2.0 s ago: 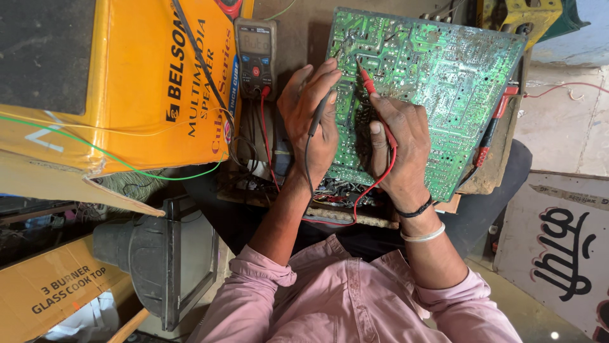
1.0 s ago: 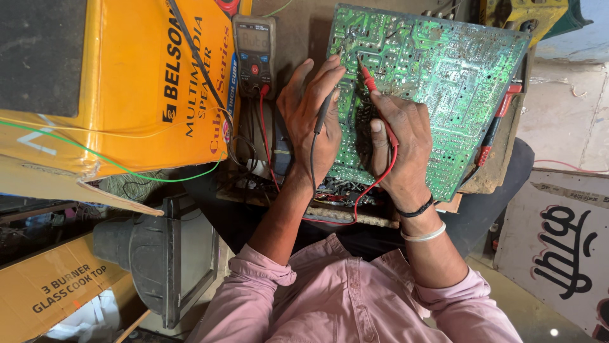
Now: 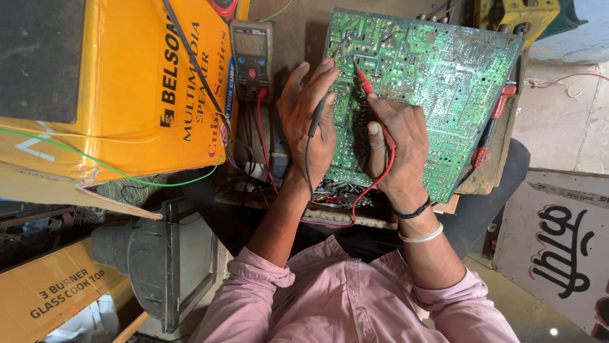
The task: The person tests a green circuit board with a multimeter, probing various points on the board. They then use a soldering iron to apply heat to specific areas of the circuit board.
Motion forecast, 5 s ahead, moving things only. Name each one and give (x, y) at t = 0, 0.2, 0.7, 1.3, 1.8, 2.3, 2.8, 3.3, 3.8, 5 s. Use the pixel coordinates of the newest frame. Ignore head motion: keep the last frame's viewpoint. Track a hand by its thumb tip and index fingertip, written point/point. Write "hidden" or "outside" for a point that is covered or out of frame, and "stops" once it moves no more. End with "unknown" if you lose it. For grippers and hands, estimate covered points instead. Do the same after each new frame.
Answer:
red multimeter probe: (366, 87) (366, 86) (366, 86) (374, 99) (329, 170) (240, 118) (287, 106) (294, 108) (298, 113) (301, 117)
black multimeter probe: (319, 109) (317, 108) (319, 107) (310, 124) (320, 199) (244, 154) (284, 138) (288, 140) (292, 145) (296, 146)
red and black soldering iron: (502, 99) (502, 99) (502, 99) (502, 99) (502, 99) (502, 99) (511, 103) (507, 216) (421, 203) (430, 176)
left hand: (330, 93)/(333, 71) (331, 91)/(332, 65) (333, 91)/(334, 65) (326, 107)/(324, 82) (338, 190)/(370, 183) (261, 125)/(272, 118) (303, 115)/(305, 107) (305, 116)/(307, 108) (310, 120)/(309, 114) (313, 121)/(313, 120)
right hand: (369, 120)/(372, 97) (368, 120)/(371, 98) (368, 120)/(371, 98) (380, 131)/(386, 107) (349, 211)/(353, 198) (504, 148)/(499, 127) (490, 131)/(502, 119) (518, 240)/(504, 226) (427, 215)/(432, 205) (454, 182)/(447, 177)

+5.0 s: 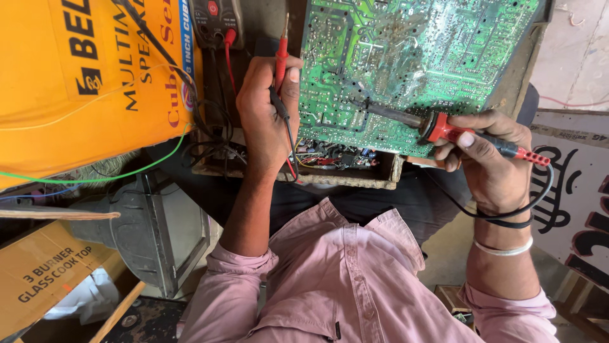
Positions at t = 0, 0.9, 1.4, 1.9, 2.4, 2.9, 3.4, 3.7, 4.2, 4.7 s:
red and black soldering iron: (442, 130) (443, 129) (436, 131) (445, 116) (444, 119) (448, 122) (449, 135) (444, 135) (436, 142) (437, 136)
left hand: (297, 67)/(296, 67) (296, 64)/(296, 53) (292, 62)/(291, 52) (293, 60)/(292, 51) (294, 60)/(293, 50) (293, 67)/(295, 58) (298, 64)/(297, 56) (298, 64)/(297, 56) (296, 62)/(294, 57) (294, 63)/(292, 58)
right hand: (467, 135)/(458, 129) (461, 141)/(459, 130) (449, 152)/(452, 131) (464, 126)/(459, 114) (456, 130)/(455, 115) (470, 134)/(469, 127) (468, 152)/(463, 142) (463, 152)/(457, 140) (444, 159)/(453, 145) (450, 152)/(454, 138)

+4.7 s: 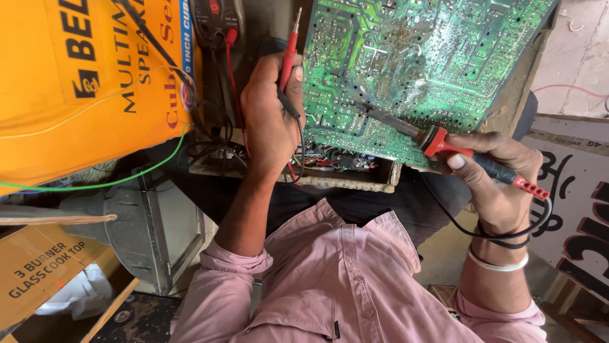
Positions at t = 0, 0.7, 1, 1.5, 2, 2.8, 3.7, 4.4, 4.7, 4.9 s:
red and black soldering iron: (440, 144) (440, 145) (426, 160) (417, 165) (471, 168) (494, 151) (450, 132) (433, 134) (428, 137) (417, 145)
right hand: (451, 159)/(455, 145) (451, 159)/(454, 142) (426, 178)/(437, 160) (410, 182)/(423, 168) (484, 188)/(484, 169) (488, 168)/(510, 153) (460, 147)/(461, 131) (436, 149)/(448, 132) (423, 155)/(440, 136) (410, 169)/(423, 153)

